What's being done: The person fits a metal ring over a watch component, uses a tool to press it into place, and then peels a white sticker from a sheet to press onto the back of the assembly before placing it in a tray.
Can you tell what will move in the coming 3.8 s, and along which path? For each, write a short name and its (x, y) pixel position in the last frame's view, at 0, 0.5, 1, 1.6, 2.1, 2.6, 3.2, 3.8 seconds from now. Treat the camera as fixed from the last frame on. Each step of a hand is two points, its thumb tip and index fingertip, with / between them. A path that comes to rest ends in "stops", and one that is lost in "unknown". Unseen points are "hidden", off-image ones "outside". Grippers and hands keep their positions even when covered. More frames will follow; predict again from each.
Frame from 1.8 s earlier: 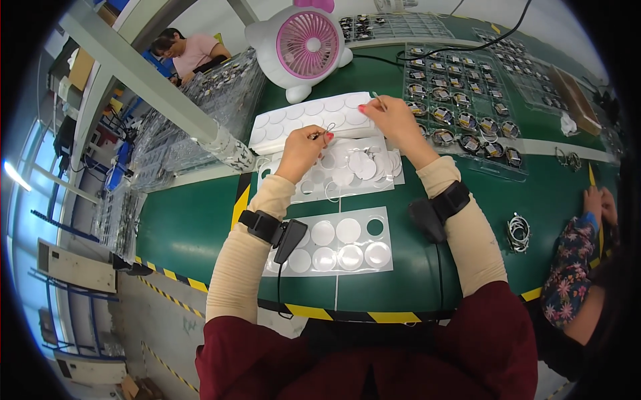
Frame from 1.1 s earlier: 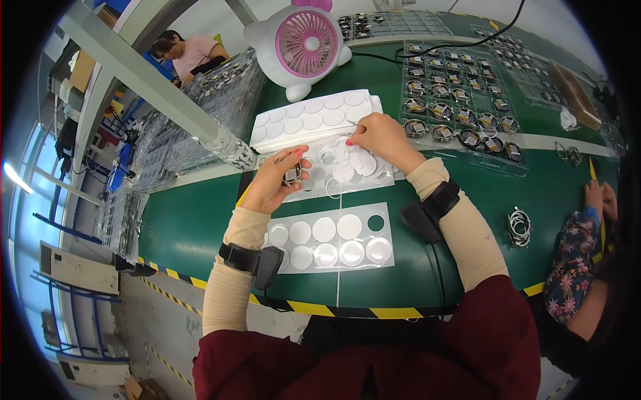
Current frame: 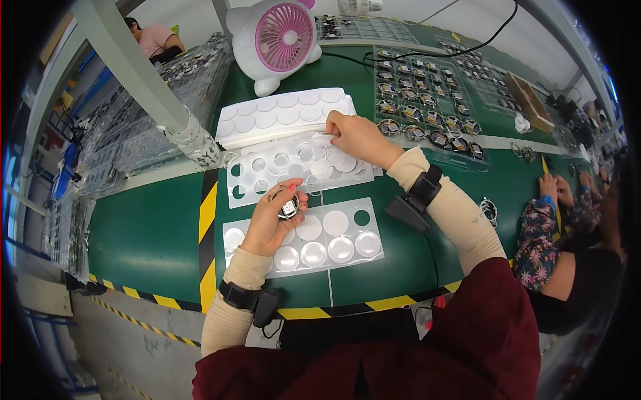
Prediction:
silver metal ring: (285, 203) (282, 200) (283, 199) (287, 167) (303, 136) (287, 137) (287, 206) (294, 159)
metal tweezers: (325, 134) (339, 130) (363, 133) (356, 122) (368, 124) (359, 138) (350, 131) (355, 109)
left hand: (290, 187)/(300, 182) (287, 185)/(297, 178) (289, 184)/(298, 177) (307, 165)/(311, 158) (318, 141)/(312, 138) (300, 143)/(295, 136) (302, 211)/(303, 199) (306, 168)/(303, 154)
right hand: (334, 140)/(336, 135) (341, 144)/(347, 133) (344, 138)/(339, 135) (344, 129)/(335, 124) (354, 132)/(344, 127) (359, 140)/(356, 137) (352, 142)/(355, 131) (338, 117)/(330, 116)

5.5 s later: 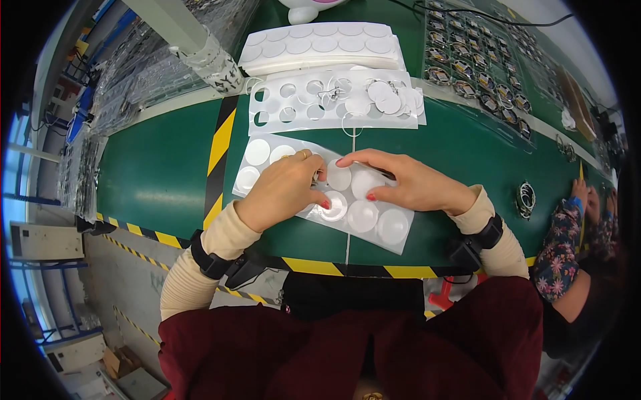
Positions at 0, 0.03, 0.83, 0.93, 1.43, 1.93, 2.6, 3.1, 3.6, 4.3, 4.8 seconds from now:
silver metal ring: (317, 178) (316, 179) (306, 142) (304, 125) (342, 125) (354, 146) stops
metal tweezers: (383, 173) (382, 173) (432, 114) (426, 117) (401, 134) (387, 121) (380, 118) (379, 119) (376, 119) (367, 127) (365, 126)
sheet of white round stickers: (327, 195) (326, 196) (338, 187) stops
white round sticker: (367, 184) (367, 187) (391, 124) (382, 120) (362, 116) (352, 135) (354, 137) stops
left hand: (321, 203)/(316, 178) (321, 203)/(316, 178) (308, 136)/(312, 136) (312, 118)/(323, 120) (305, 102)/(355, 108) (323, 108)/(364, 119) (332, 112)/(358, 117) (333, 113)/(359, 118) unknown
right hand: (369, 198)/(349, 169) (370, 200)/(350, 171) (400, 127)/(400, 120) (393, 119)/(391, 112) (371, 114)/(366, 117) (362, 136)/(364, 137) (358, 136)/(365, 121) (358, 135)/(364, 125) (356, 138)/(366, 128) (347, 142)/(347, 129) (346, 147)/(350, 131)

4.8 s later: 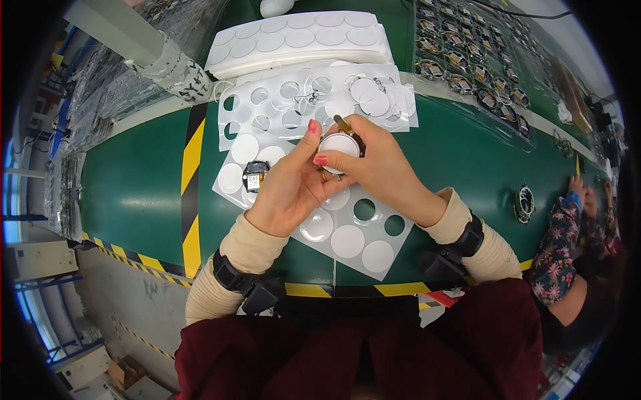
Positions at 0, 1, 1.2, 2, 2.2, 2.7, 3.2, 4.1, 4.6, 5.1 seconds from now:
silver metal ring: (340, 153) (318, 131) (313, 128) (322, 143) (323, 143) (314, 142) (313, 139) (193, 126) (213, 145) (307, 139)
round black watch module: (255, 177) (255, 177) (255, 177) (255, 177) (255, 177) (255, 177) (255, 177) (255, 177) (260, 172) (329, 131)
metal tweezers: (350, 133) (367, 157) (418, 95) hidden hidden hidden hidden hidden hidden (384, 120)
white round sticker: (339, 152) (331, 145) (375, 78) (377, 93) (377, 93) (377, 93) (377, 93) (377, 93) (377, 93) hidden
left hand: (308, 122)/(340, 132) (287, 118)/(305, 139) (285, 115)/(305, 134) (292, 114)/(342, 117) (297, 114)/(344, 117) (285, 112)/(332, 117) (280, 111)/(330, 115) (160, 121)/(197, 98) (184, 136)/(213, 124) (320, 134)/(326, 126)
right hand: (328, 159)/(333, 139) (348, 145)/(346, 134) (378, 93)/(378, 76) (331, 170)/(325, 159) (332, 170)/(330, 161) (348, 140)/(347, 132) (381, 98)/(379, 92) (297, 174)/(291, 152) (268, 181)/(269, 160) (343, 138)/(342, 119)

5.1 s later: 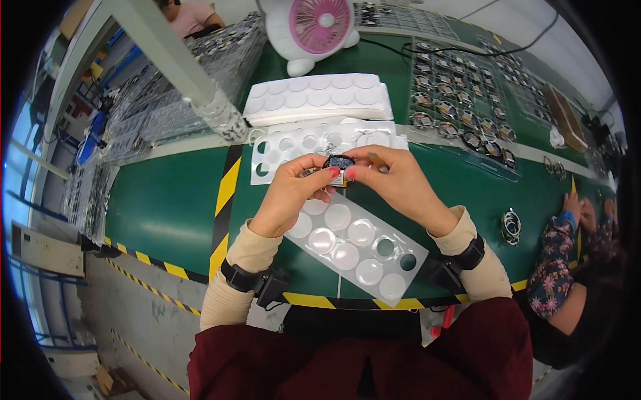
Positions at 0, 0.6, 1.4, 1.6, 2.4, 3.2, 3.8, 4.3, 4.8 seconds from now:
silver metal ring: (322, 176) (330, 179) (333, 173) (334, 177) (337, 192) (344, 172) (344, 181) (345, 164) (347, 165)
round black watch module: (339, 170) (355, 167) (350, 157) (347, 157) (353, 165) (356, 158) (347, 175) (350, 161) (350, 161)
metal tweezers: (379, 162) (370, 176) (379, 188) (381, 187) (382, 175) (391, 170) (371, 197) hidden hidden
left hand: (332, 172)/(337, 167) (350, 178)/(348, 173) (338, 163)/(341, 158) (337, 162)/(339, 156) (339, 167)/(352, 167) (318, 154)/(353, 155) (335, 162)/(355, 152) (323, 164)/(340, 140) (330, 170)/(340, 141)
right hand: (348, 175)/(348, 162) (369, 174)/(373, 167) (377, 174)/(355, 155) (376, 175)/(354, 152) (360, 183)/(345, 142) (363, 169)/(351, 143) (348, 199)/(342, 158) (357, 184)/(359, 159) (353, 184)/(359, 165)

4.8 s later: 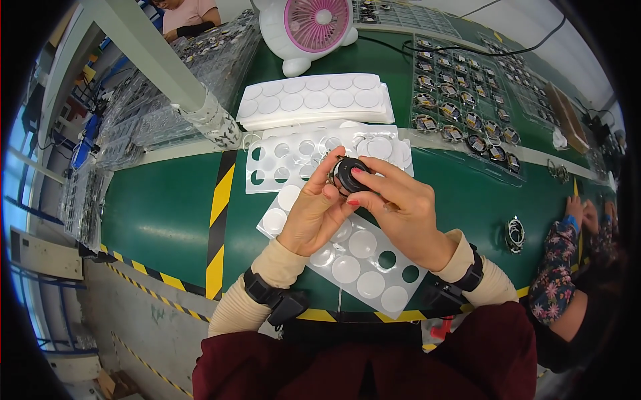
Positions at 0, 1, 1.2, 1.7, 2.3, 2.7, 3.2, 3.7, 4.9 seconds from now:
metal tweezers: hidden (388, 214) (388, 215) (387, 223) (373, 221) (373, 212) (370, 207) (387, 183) (396, 171)
left hand: (328, 183)/(339, 148) (332, 189)/(343, 153) (335, 188)/(342, 151) (331, 193)/(341, 152) (318, 177)/(337, 154) (316, 173)/(348, 165) (321, 173)/(341, 163) (348, 184)/(345, 152) (351, 192)/(350, 159)
right hand: (353, 197)/(360, 176) (357, 201)/(360, 177) (357, 201)/(361, 178) (356, 205)/(361, 180) (349, 204)/(350, 174) (352, 199)/(350, 170) (356, 196)/(346, 175) (364, 185)/(359, 160) (364, 180)/(355, 167)

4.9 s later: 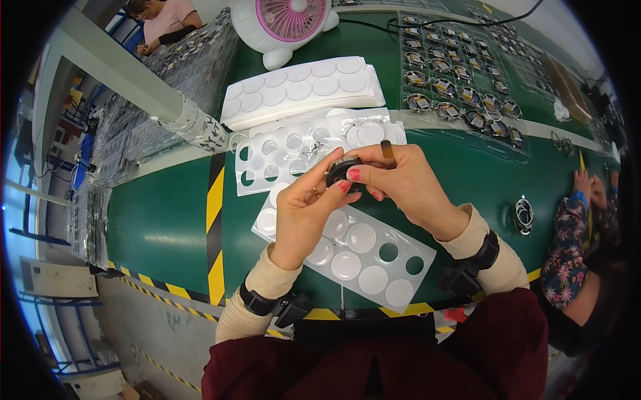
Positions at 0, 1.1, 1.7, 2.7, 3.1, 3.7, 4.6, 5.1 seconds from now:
silver metal ring: (345, 173) (345, 179) (353, 176) (336, 170) (352, 175) (353, 178) (354, 181) (350, 185)
round black watch module: (345, 175) (345, 180) (353, 176) (336, 170) (352, 176) (354, 180) (354, 182) (351, 187)
metal tweezers: (389, 158) (388, 166) hidden (388, 153) (378, 156) (383, 161) (381, 172) (381, 166)
left hand: (341, 185)/(338, 149) (345, 193)/(340, 159) (345, 180)/(342, 149) (330, 175)/(337, 164) (338, 176)/(355, 168) (346, 194)/(341, 159) (349, 197)/(341, 163) (350, 201)/(348, 178)
right hand: (353, 171)/(344, 158) (351, 179)/(340, 165) (355, 163)/(350, 162) (355, 167)/(345, 153) (352, 179)/(340, 167) (350, 185)/(344, 173) (345, 188)/(340, 174) (355, 191)/(344, 179)

